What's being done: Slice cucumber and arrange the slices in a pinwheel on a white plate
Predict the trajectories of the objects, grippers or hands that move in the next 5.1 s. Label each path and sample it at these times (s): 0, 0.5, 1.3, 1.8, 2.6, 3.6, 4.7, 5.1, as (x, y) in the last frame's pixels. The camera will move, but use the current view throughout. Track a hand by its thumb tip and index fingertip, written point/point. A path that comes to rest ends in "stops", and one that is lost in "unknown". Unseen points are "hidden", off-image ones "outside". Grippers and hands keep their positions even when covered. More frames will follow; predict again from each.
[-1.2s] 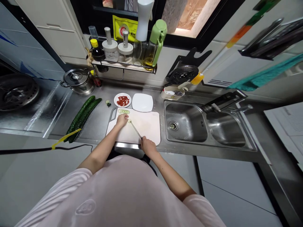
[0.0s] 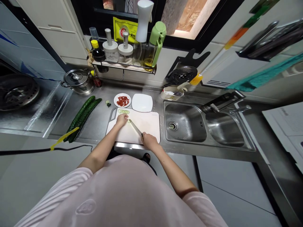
thin round cucumber slice: (129, 121) (129, 121) (129, 121) (130, 121) (130, 121) (120, 117) hidden hidden
left hand: (126, 119)/(128, 117) (126, 119)/(128, 117) (126, 119)/(128, 117) (127, 120)/(128, 118) (128, 120)/(129, 120) (119, 118)/(118, 118) (124, 114)/(125, 112) (127, 113)/(128, 111)

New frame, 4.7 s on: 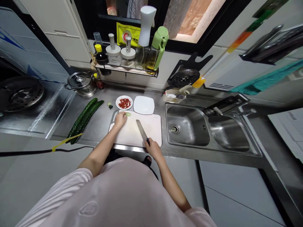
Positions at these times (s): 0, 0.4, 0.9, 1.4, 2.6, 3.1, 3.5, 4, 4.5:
thin round cucumber slice: hidden (129, 114) (130, 115) (132, 123) stops
left hand: (126, 117)/(126, 114) (129, 115)/(129, 113) (130, 115)/(129, 115) (131, 122)/(130, 123) (130, 121)/(129, 120) stops

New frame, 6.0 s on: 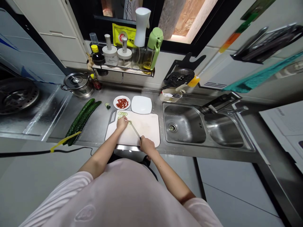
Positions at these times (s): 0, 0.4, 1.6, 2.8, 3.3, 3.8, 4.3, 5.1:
thin round cucumber slice: (130, 122) (130, 123) (130, 123) (120, 122) (119, 122) hidden hidden (118, 121)
thin round cucumber slice: hidden hidden hidden hidden hidden hidden (126, 114) (131, 122)
left hand: (128, 121)/(127, 120) (128, 120)/(127, 120) (129, 123)/(130, 121) (119, 123)/(118, 122) (117, 122)/(118, 121) (120, 120)/(121, 118) (125, 116)/(126, 113) (130, 122)/(130, 121)
right hand: (141, 141)/(142, 140) (143, 143)/(143, 143) (144, 145)/(146, 146) (142, 140)/(143, 142) stops

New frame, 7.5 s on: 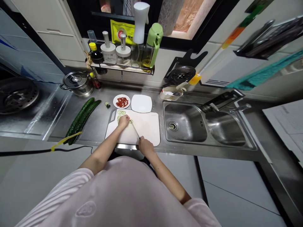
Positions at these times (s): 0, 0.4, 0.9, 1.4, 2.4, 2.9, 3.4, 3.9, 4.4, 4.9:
kitchen knife with black handle: (136, 132) (138, 134) (137, 132) (137, 131) (138, 133) (137, 133) (138, 134) (139, 135) (142, 135) (146, 132)
right hand: (141, 141)/(141, 141) (143, 145)/(143, 145) (141, 141)/(142, 141) (141, 141)/(142, 141) (142, 143)/(143, 143) (141, 141)/(142, 141) (143, 143)/(143, 143) (143, 145)/(144, 145) (146, 144)/(147, 145) (148, 142)/(150, 142)

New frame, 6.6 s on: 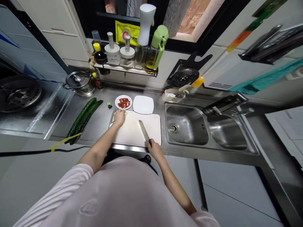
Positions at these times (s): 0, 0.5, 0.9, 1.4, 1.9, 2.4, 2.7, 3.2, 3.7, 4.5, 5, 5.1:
kitchen knife with black handle: (145, 134) (145, 133) (145, 134) (144, 134) (141, 136) stops
thin round cucumber slice: (125, 113) (131, 120) (134, 123) stops
left hand: (124, 114)/(125, 113) (130, 120)/(130, 119) (132, 123)/(132, 122) stops

